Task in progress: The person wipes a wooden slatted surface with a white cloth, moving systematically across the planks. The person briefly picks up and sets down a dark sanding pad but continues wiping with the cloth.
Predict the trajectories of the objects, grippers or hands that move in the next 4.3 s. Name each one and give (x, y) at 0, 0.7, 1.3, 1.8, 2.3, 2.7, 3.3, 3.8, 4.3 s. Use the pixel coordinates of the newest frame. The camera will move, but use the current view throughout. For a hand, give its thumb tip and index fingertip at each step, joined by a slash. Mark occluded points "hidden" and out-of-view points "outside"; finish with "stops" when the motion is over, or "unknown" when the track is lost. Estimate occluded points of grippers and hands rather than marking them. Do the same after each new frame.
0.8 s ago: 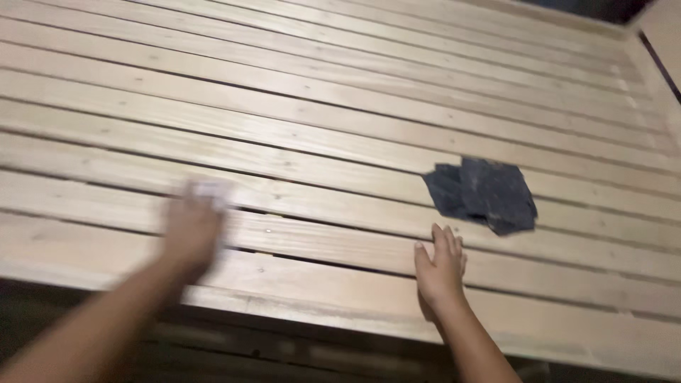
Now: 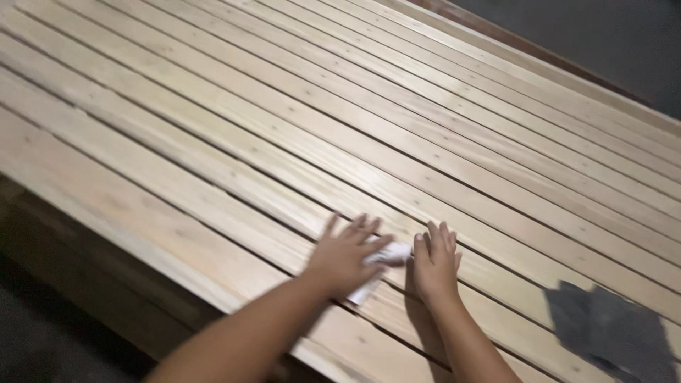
white folded sanding sheet: (378, 264) (308, 159) (251, 109) (438, 208) (257, 109) (379, 219) (299, 167) (394, 207) (379, 281)
left hand: (380, 271)/(387, 240) (322, 165)/(326, 136) (260, 105)/(261, 96) (435, 218)/(452, 203) (267, 110)/(263, 87) (375, 237)/(393, 224) (314, 185)/(321, 158) (394, 217)/(407, 194) (373, 311)/(395, 284)
right hand: (419, 236)/(431, 221) (426, 230)/(445, 219) (421, 232)/(456, 229) (428, 235)/(457, 230) (422, 232)/(454, 228) (430, 232)/(457, 227) (427, 226)/(449, 220) (445, 246)/(471, 229) (442, 244)/(466, 227)

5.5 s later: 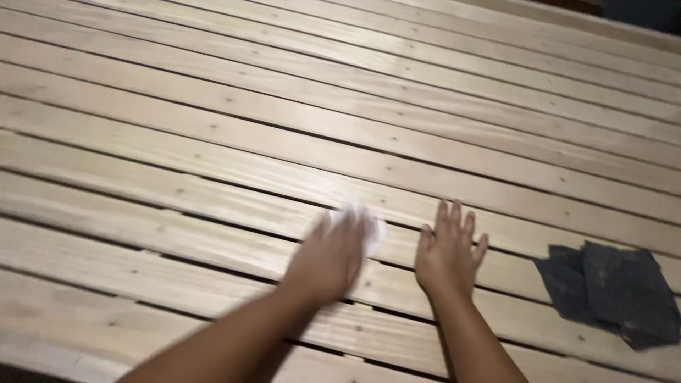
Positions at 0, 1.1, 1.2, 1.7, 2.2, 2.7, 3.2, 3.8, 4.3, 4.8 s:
white folded sanding sheet: (356, 229) (82, 172) (72, 152) (200, 239) (281, 188) (192, 185) (526, 354) outside outside outside
left hand: (361, 249)/(367, 215) (100, 179)/(89, 153) (103, 152)/(80, 123) (202, 264)/(216, 230) (296, 214)/(293, 176) (217, 206)/(214, 163) outside/(546, 365) outside outside outside
right hand: (425, 227)/(447, 201) (386, 209)/(418, 187) (388, 208)/(419, 186) (391, 209)/(422, 188) (389, 208)/(419, 186) (401, 262)/(404, 239) outside/(607, 355) outside outside outside

